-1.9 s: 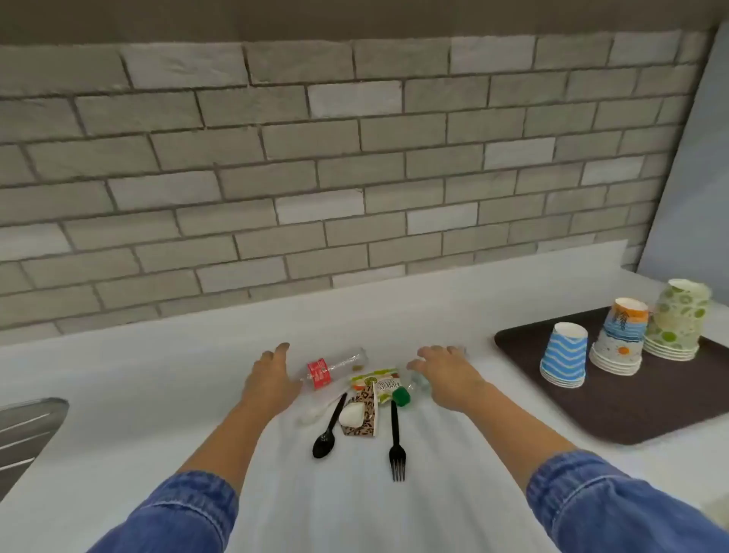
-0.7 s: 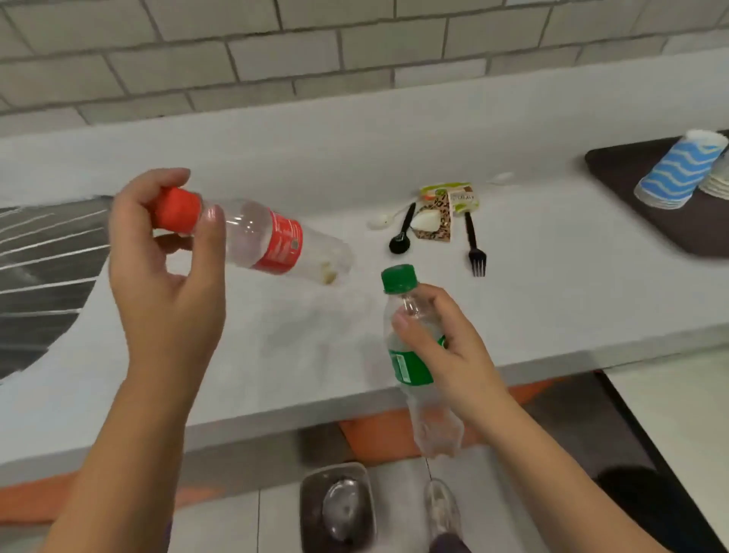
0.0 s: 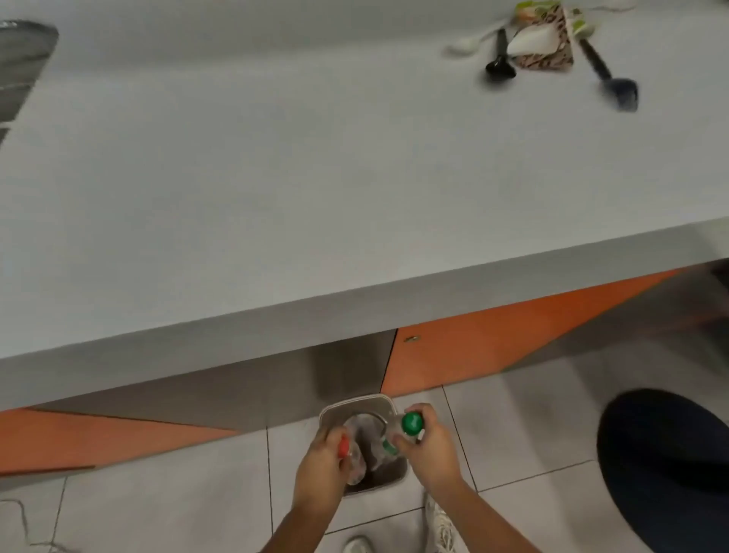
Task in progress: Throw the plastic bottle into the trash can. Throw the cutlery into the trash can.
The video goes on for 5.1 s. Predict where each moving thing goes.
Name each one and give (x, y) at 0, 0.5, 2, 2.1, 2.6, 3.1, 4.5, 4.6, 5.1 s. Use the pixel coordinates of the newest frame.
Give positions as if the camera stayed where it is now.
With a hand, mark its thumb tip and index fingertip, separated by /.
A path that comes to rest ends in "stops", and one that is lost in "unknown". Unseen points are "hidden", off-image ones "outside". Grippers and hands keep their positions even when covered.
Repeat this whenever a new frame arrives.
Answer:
clear plastic bottle with red cap: (352, 458) hidden hidden hidden hidden hidden (340, 434) stops
clear plastic bottle with green cap: (394, 441) (377, 432) hidden hidden hidden hidden (359, 433) stops
black plastic spoon: (501, 58) (501, 58) (501, 58) (501, 58) (498, 56) (467, 47) hidden hidden hidden
black plastic fork: (608, 78) hidden (633, 80) (658, 68) outside outside hidden hidden hidden
white plastic spoon: (473, 41) hidden hidden hidden (493, 22) (461, 5) hidden hidden hidden
left hand: (350, 451)/(351, 433) (364, 437)/(360, 412) (504, 11)/(489, 13) (495, 21)/(479, 24) (493, 30)/(479, 35) (462, 16)/(458, 30) (337, 439)/(339, 420) (331, 428)/(334, 416) (356, 310)/(377, 287)
right hand: (392, 442)/(403, 422) (375, 437)/(386, 403) (597, 65)/(613, 63) (625, 62)/(642, 51) outside outside (379, 428)/(379, 391) (380, 421)/(378, 385) (438, 292)/(403, 301)

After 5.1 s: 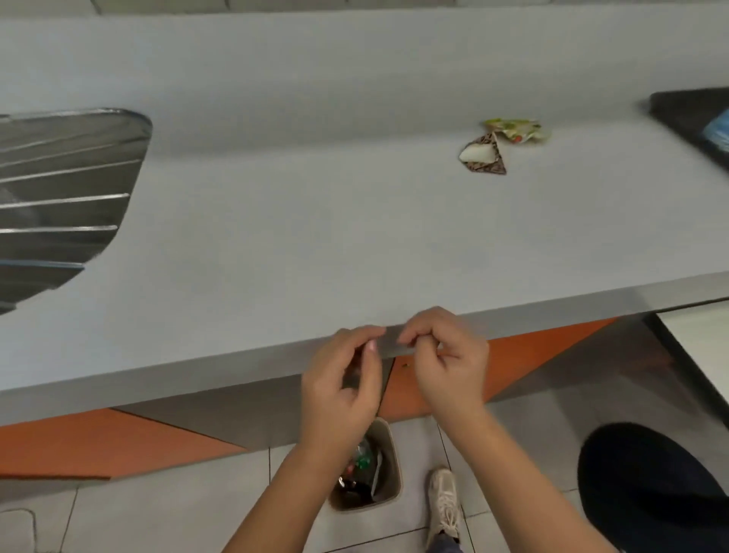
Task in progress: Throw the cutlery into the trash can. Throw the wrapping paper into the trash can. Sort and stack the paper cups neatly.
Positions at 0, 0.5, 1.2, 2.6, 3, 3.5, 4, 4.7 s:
leopard-print wrapper: (483, 155) (483, 155) (471, 177) (351, 450) hidden hidden hidden hidden
green and yellow snack wrapper: (516, 130) (516, 130) (512, 129) (376, 442) (381, 456) hidden hidden hidden
left hand: (372, 344)/(386, 330) (465, 128)/(479, 117) (500, 174)/(469, 139) (359, 453)/(347, 426) (369, 436)/(368, 422) (513, 399)/(527, 388) outside outside
right hand: (424, 334)/(401, 339) (573, 114)/(548, 107) (525, 137)/(508, 123) (377, 446)/(393, 421) (396, 424)/(401, 406) (552, 387)/(552, 375) outside outside

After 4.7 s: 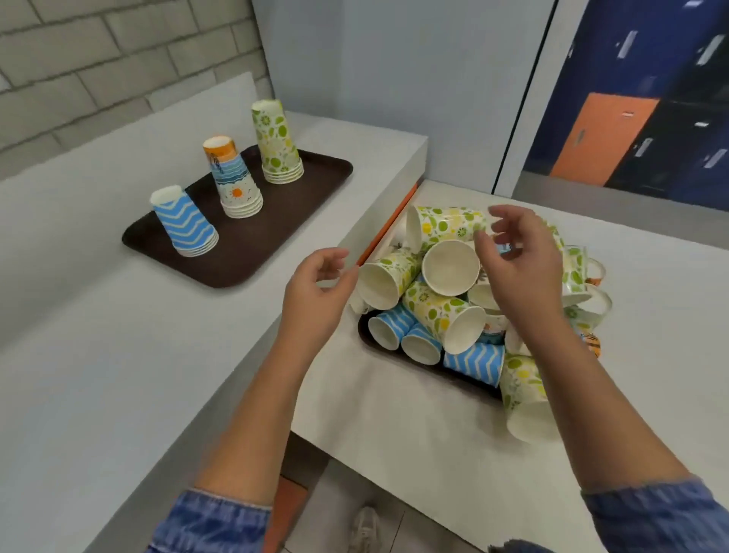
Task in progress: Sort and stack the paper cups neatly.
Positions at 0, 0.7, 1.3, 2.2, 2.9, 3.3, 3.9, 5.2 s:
green citrus-print paper cup: (535, 292) (541, 255) (625, 192) (625, 271) (601, 286) (588, 304) stops
green citrus-print paper cup: (447, 223) (457, 225) (466, 226) (472, 185) (473, 172) (476, 183) (512, 179) hidden
green citrus-print paper cup: hidden hidden (552, 255) (552, 255) (552, 255) (552, 255) (559, 245) (648, 252)
left hand: (355, 268)/(350, 254) (472, 224)/(456, 184) (472, 243)/(453, 207) (485, 201)/(464, 164) (495, 174)/(463, 144) (497, 185)/(467, 154) (533, 186)/(499, 149) (551, 217)/(541, 187)
right hand: (479, 233)/(488, 210) (512, 257)/(561, 228) (602, 183)/(649, 148) (600, 278)/(661, 245) (580, 295)/(634, 257) (588, 243)/(627, 211) (566, 260)/(570, 222) (634, 245)/(663, 200)

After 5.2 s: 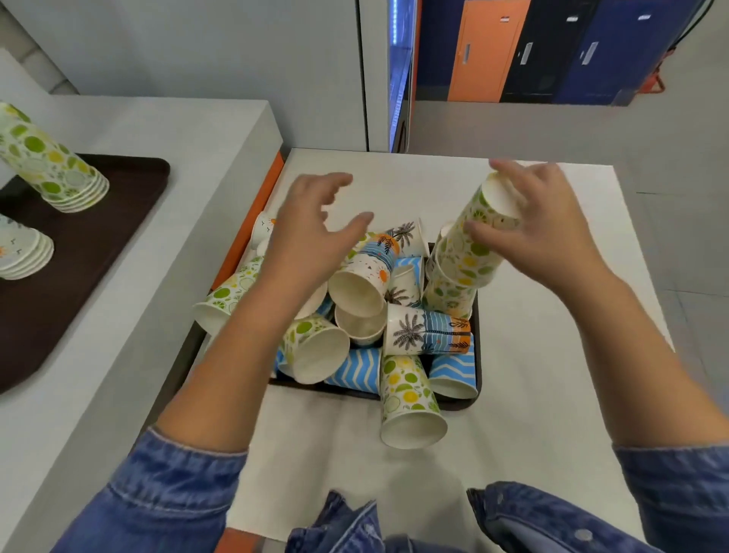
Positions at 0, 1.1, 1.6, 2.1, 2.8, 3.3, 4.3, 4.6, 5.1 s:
green citrus-print paper cup: (480, 231) (450, 283) hidden hidden hidden hidden hidden hidden hidden
green citrus-print paper cup: (229, 299) (237, 194) (468, 240) (455, 279) (455, 279) (455, 279) (455, 279) hidden hidden
green citrus-print paper cup: (312, 299) (312, 299) (312, 299) (312, 299) (280, 282) (229, 289) (338, 204) (451, 209) (462, 277)
green citrus-print paper cup: (313, 344) (313, 344) (313, 344) (313, 344) (313, 344) (300, 317) (492, 170) (548, 136) (510, 180)
left hand: (368, 212)/(352, 172) (261, 184)/(205, 159) (492, 255)/(447, 202) (323, 203)/(294, 195) (314, 261)/(285, 272) (252, 253)/(230, 274) (353, 207)/(334, 198) (481, 237)/(426, 197) (480, 297)/(447, 240)
right hand: (470, 221)/(492, 158) (445, 268)/(474, 218) (528, 196)/(524, 178) (465, 213)/(476, 177) (357, 312)/(363, 293) (271, 349)/(304, 286) (452, 163)/(529, 105) (512, 133)/(608, 46) (487, 195)/(570, 114)

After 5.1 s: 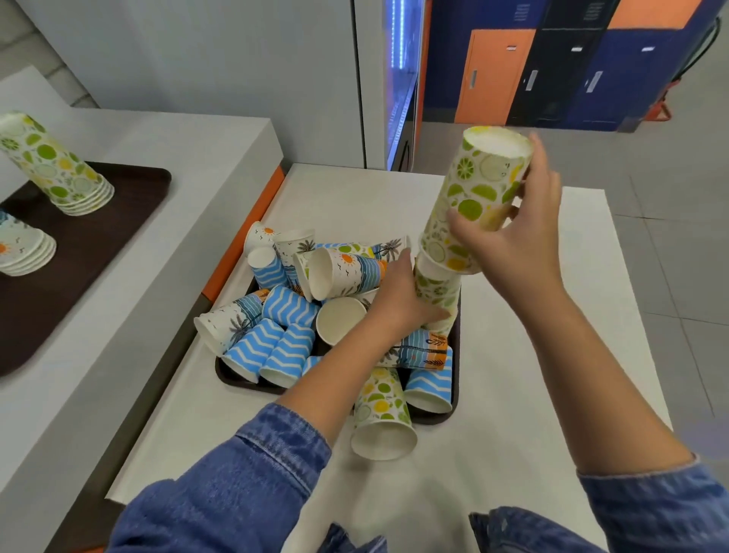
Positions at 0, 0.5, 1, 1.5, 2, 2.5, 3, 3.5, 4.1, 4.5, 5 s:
green citrus-print paper cup: (475, 198) (433, 284) (430, 286) (429, 290) (429, 290) (429, 290) (429, 290) hidden hidden hidden hidden
green citrus-print paper cup: (382, 414) (382, 414) (382, 414) (382, 414) (370, 402) (383, 436) (440, 202) (435, 286) hidden hidden hidden
green citrus-print paper cup: (325, 258) (325, 258) (325, 258) (313, 274) (311, 256) (306, 230) (302, 225) (297, 171) (438, 264) (434, 282) (434, 283)
palm-tree beach paper cup: (412, 350) (412, 350) (412, 350) (412, 350) (412, 350) (412, 350) (412, 350) (412, 350) (412, 350) (412, 350) (381, 368)
left hand: (452, 311)/(424, 254) (343, 203)/(336, 194) (378, 246)/(351, 244) (373, 256)/(353, 247) (361, 236)/(331, 220) (345, 203)/(315, 186) (334, 193)/(303, 177) (318, 141)/(276, 111) (460, 257)/(438, 215) (445, 283)/(424, 234) (364, 265)/(346, 235)
right hand: (451, 212)/(529, 139) (417, 302)/(451, 249) (409, 302)/(467, 241) (368, 359)/(404, 367) (340, 401)/(390, 391) (355, 430)/(404, 417) (417, 238)/(467, 193) (414, 311)/(445, 272) (445, 345)/(482, 296) (410, 357)/(422, 333) (403, 376)/(393, 333)

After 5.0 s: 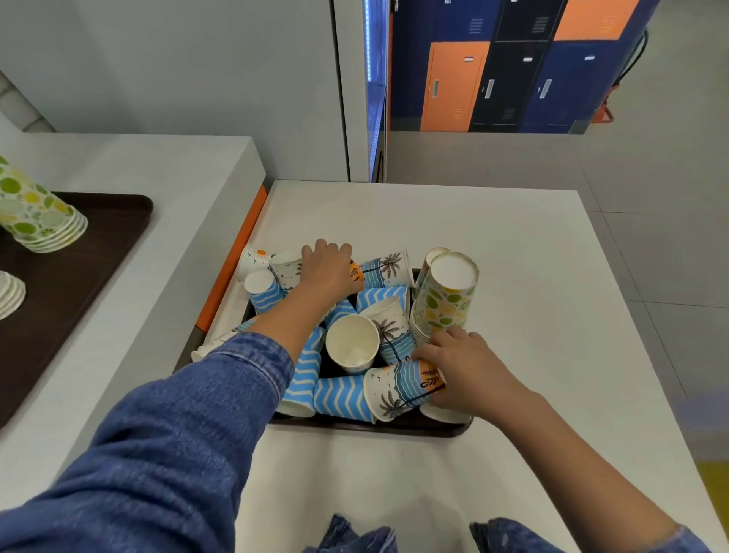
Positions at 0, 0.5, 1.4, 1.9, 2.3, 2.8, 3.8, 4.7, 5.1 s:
palm-tree beach paper cup: (403, 388) (440, 187) (435, 265) hidden hidden hidden hidden hidden hidden
palm-tree beach paper cup: (344, 279) (344, 272) (427, 194) (444, 240) (435, 267) (435, 267) (435, 267) hidden hidden
palm-tree beach paper cup: (385, 271) (385, 271) (385, 271) (385, 271) (385, 271) (385, 271) (384, 199) (436, 266) hidden
palm-tree beach paper cup: (219, 343) (219, 343) (219, 343) (219, 343) (219, 343) (242, 360) (225, 326) (430, 205) (441, 252)
left hand: (367, 281)/(346, 252) (366, 269)/(347, 238) (433, 190)/(412, 157) (457, 248)/(444, 215) (422, 257)/(415, 222) (258, 318)/(237, 305) (240, 328)/(223, 303) (439, 219)/(421, 168) (445, 268)/(442, 226)
right hand: (424, 393)/(408, 349) (452, 203)/(461, 138) (462, 274)/(454, 222) (487, 239)/(479, 194) (448, 220)/(437, 191) (372, 258)/(373, 238) (394, 224)/(377, 186) (442, 294)/(436, 257) (484, 295)/(483, 256)

